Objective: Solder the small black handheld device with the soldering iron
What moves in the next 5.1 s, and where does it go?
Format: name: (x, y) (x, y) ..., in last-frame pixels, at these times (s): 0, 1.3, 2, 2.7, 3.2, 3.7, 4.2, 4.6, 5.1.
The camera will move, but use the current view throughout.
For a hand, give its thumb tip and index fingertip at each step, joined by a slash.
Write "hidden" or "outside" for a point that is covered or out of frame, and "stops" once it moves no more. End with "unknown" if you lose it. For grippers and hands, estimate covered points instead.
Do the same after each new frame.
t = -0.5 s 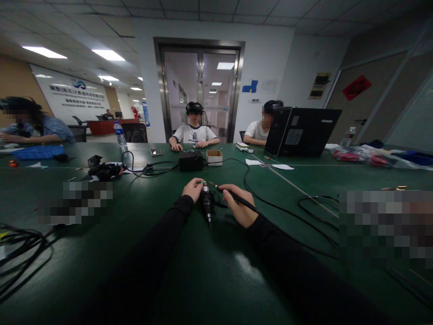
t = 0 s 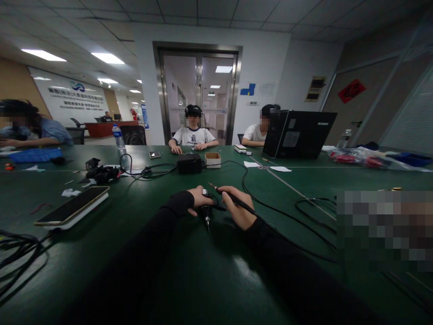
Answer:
black handheld electric screwdriver: (206, 207) hidden (93, 244) (198, 207) stops
right hand: (224, 194)/(218, 191) (226, 191)/(220, 188) (224, 191)/(219, 189) (224, 192)/(218, 191) (223, 194)/(217, 192) (220, 196)/(214, 195) stops

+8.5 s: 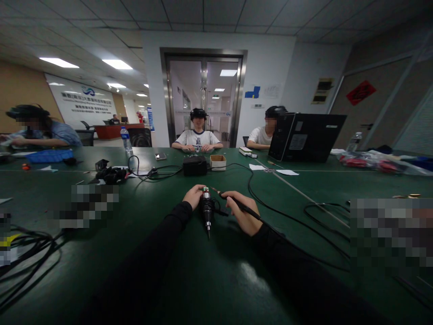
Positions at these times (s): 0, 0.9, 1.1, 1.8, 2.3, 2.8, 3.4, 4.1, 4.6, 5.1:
black handheld electric screwdriver: (207, 209) (208, 211) (209, 210) (151, 228) (79, 251) (74, 253) (174, 220) (209, 209) stops
left hand: (202, 193)/(207, 188) (210, 195)/(206, 195) (218, 218)/(208, 192) (155, 235)/(160, 209) (88, 253)/(96, 224) (84, 257)/(91, 227) (182, 227)/(178, 204) (219, 210)/(206, 190) (205, 191)/(207, 197) (207, 190)/(207, 186)

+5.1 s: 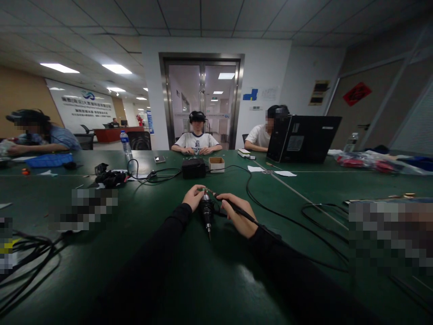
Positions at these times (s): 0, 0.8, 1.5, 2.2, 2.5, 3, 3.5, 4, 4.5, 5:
left hand: (205, 192)/(205, 189) (205, 193)/(206, 188) (205, 192)/(205, 188) (206, 192)/(205, 188) (205, 193)/(205, 188) (204, 193)/(206, 188) (204, 193)/(205, 188) (204, 193)/(206, 188) (201, 193)/(203, 194) (216, 215)/(206, 196)

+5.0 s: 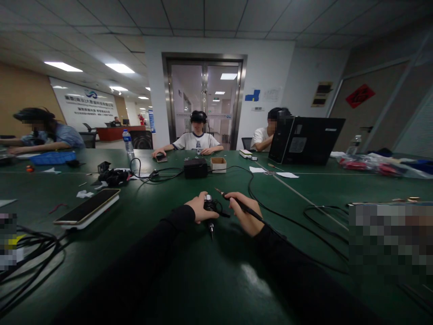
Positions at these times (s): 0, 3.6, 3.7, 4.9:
black handheld electric screwdriver: (210, 211) hidden (106, 243) (210, 209)

